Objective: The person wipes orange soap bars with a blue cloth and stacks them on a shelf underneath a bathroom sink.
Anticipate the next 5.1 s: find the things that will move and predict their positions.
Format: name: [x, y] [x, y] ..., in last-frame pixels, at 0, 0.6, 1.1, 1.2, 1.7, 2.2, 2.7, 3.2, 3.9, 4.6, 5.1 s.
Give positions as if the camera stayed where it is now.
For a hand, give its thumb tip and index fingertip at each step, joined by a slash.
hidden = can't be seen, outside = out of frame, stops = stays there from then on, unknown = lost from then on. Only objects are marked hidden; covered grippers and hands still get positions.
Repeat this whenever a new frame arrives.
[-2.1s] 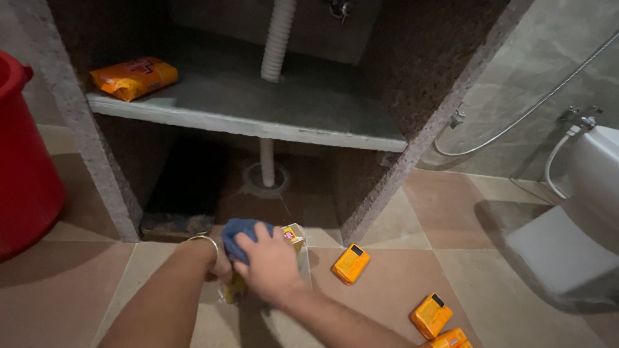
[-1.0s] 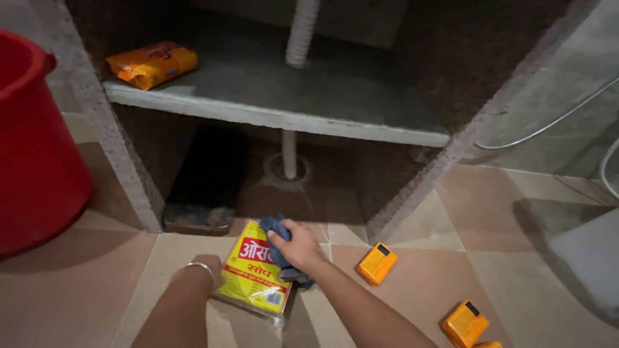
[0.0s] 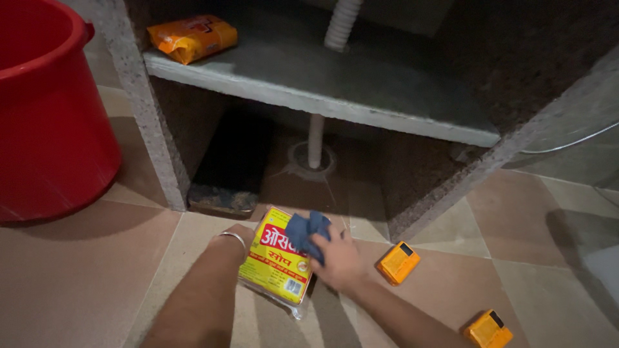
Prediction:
yellow and white soap multipack: [280, 259] [276, 273] [277, 255] [280, 247] [282, 268] [276, 256] [279, 257] [285, 259] [282, 248] [293, 261] [262, 259]
blue cloth: [308, 234] [278, 223] [308, 247] [288, 259] [284, 219] [308, 242] [280, 243] [314, 223] [336, 264] [332, 251] [284, 244]
left hand: [243, 252]/[247, 242] [251, 244]/[250, 233] [245, 248]/[251, 240] [249, 241]/[253, 234] [254, 225]/[254, 219] [260, 233]/[258, 221] [273, 204]/[249, 204] [278, 235]/[256, 217] [311, 287]/[281, 222] [306, 253]/[294, 256] [271, 222]/[285, 234]
right hand: [308, 264]/[309, 238] [271, 247]/[275, 222] [301, 284]/[305, 257] [286, 301]/[286, 270] [268, 249]/[272, 222] [305, 278]/[309, 250] [256, 266]/[255, 236] [311, 238]/[317, 218] [333, 235]/[345, 228] [333, 220]/[338, 217] [282, 288]/[273, 249]

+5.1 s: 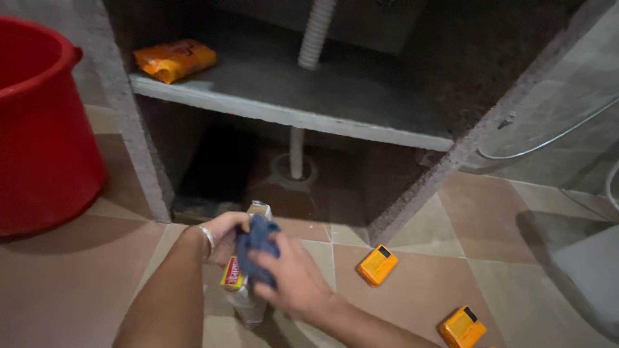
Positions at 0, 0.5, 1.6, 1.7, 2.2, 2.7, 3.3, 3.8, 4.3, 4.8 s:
yellow and white soap multipack: [242, 266] [241, 270] [238, 261] [227, 263] [224, 284] [238, 273] [237, 274] [230, 284] [235, 275] [252, 254]
blue cloth: [259, 247] [252, 209] [262, 249] [248, 252] [238, 223] [229, 270] [275, 249] [229, 252] [272, 267] [289, 285]
left hand: [250, 230]/[264, 241] [237, 193]/[254, 228] [258, 207]/[235, 222] [241, 207]/[221, 225] [204, 232]/[207, 255] [210, 223]/[201, 235] [229, 213]/[245, 251] [223, 216]/[230, 261] [238, 228]/[237, 250] [264, 229]/[240, 219]
right hand: [257, 289]/[249, 253] [262, 241]/[248, 219] [252, 258]/[269, 235] [235, 278]/[250, 248] [230, 239]/[240, 216] [215, 309]/[215, 276] [269, 267]/[273, 240] [230, 288]/[229, 254] [261, 256]/[276, 243] [286, 257]/[296, 243]

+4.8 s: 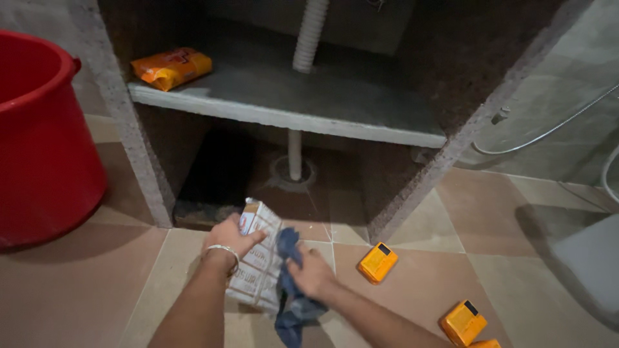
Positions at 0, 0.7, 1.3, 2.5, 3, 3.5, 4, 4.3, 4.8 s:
yellow and white soap multipack: [255, 259] [258, 241] [246, 249] [244, 250] [254, 253] [268, 251] [258, 239] [259, 241] [267, 244]
blue cloth: [293, 288] [287, 211] [259, 205] [216, 228] [260, 210] [277, 215] [306, 263] [312, 240] [297, 228]
left hand: [265, 234]/[242, 225] [273, 225]/[259, 197] [240, 249]/[229, 219] [229, 251]/[210, 200] [244, 262]/[234, 214] [267, 231]/[251, 178] [276, 239]/[272, 211] [286, 237]/[276, 210] [268, 247]/[261, 217]
right hand: [289, 260]/[299, 246] [283, 209]/[286, 192] [261, 215]/[266, 195] [217, 249]/[216, 224] [264, 221]/[269, 199] [272, 206]/[276, 192] [294, 235]/[289, 232] [303, 216]/[298, 214] [288, 210]/[289, 202]

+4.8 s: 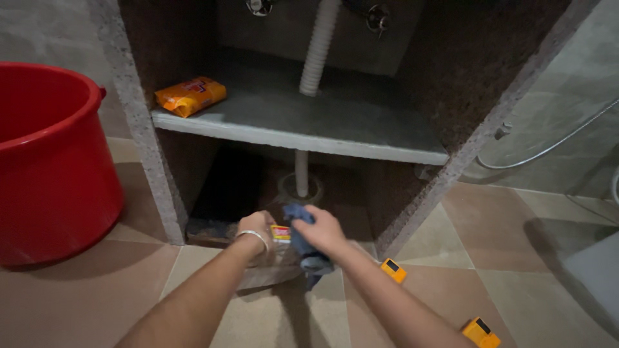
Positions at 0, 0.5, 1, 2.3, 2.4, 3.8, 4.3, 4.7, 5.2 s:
yellow and white soap multipack: [276, 257] [249, 265] [259, 264] [256, 258] [257, 259] [246, 262] [248, 266] [247, 267] [267, 217]
blue cloth: [305, 242] [234, 234] [265, 224] [293, 259] [291, 288] [288, 295] stops
left hand: [276, 260]/[270, 230] [226, 279]/[222, 257] [226, 271]/[232, 251] [274, 250]/[275, 238] [267, 265]/[272, 236] [215, 283]/[209, 247] [222, 286]/[208, 265] [223, 274]/[209, 256] [233, 207]/[224, 191]
right hand: [296, 223]/[297, 216] [235, 267]/[236, 244] [277, 238]/[289, 225] [304, 236]/[296, 241] [301, 255]/[294, 260] [271, 268]/[282, 237] [271, 272]/[277, 253] [271, 274]/[276, 256] [288, 227]/[295, 207]

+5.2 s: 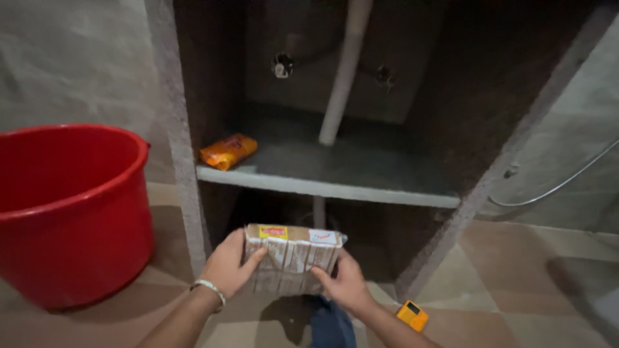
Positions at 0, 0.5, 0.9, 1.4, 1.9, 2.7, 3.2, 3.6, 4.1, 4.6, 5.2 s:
yellow and white soap multipack: [293, 258] [336, 166] [321, 147] [295, 129] [291, 121] [288, 118] [287, 119] [281, 126] [285, 129] [274, 128] [273, 125]
left hand: [262, 249]/[253, 234] [293, 149]/[279, 134] [279, 117]/[269, 121] [260, 100]/[252, 104] [253, 93]/[248, 96] [254, 145]/[236, 113] [256, 151]/[240, 116] [242, 137]/[242, 115] [267, 145]/[248, 118] [257, 139]/[244, 120] [249, 129]/[248, 126]
right hand: [313, 268]/[318, 248] [361, 182]/[373, 164] [348, 154]/[362, 142] [313, 134]/[329, 124] [308, 124]/[323, 115] [308, 124]/[324, 109] [306, 127]/[323, 107] [299, 135]/[312, 116] [307, 134]/[316, 118] [287, 142]/[305, 119] [285, 139]/[298, 118]

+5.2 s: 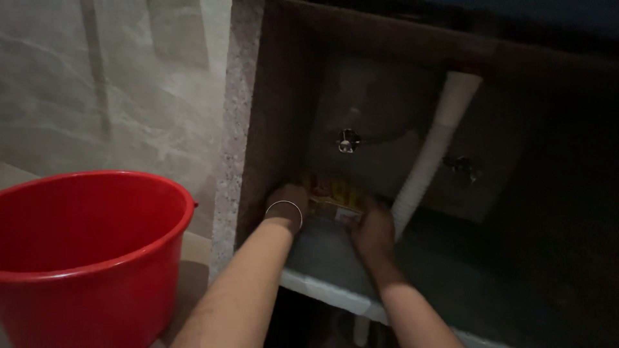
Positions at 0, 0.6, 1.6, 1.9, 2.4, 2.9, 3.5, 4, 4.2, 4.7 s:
yellow and white soap multipack: [331, 200] [335, 198] [336, 187] [336, 186] [339, 191] [334, 191] [336, 191] [333, 194] stops
left hand: [303, 199]/[302, 194] [303, 189]/[303, 182] [296, 188]/[299, 188] [301, 187]/[304, 178] [307, 189]/[312, 172] [304, 208]/[304, 197] [306, 201]/[312, 188] [306, 223]/[304, 222] [305, 235]/[309, 228] [371, 271]/[367, 231]
right hand: [343, 220]/[361, 199] [355, 210]/[362, 201] [351, 223]/[359, 203] [354, 221]/[356, 197] [357, 217]/[352, 199] [357, 222]/[350, 198] [360, 216]/[358, 201] [357, 236]/[352, 224] [356, 244]/[350, 232] [387, 308]/[384, 275]

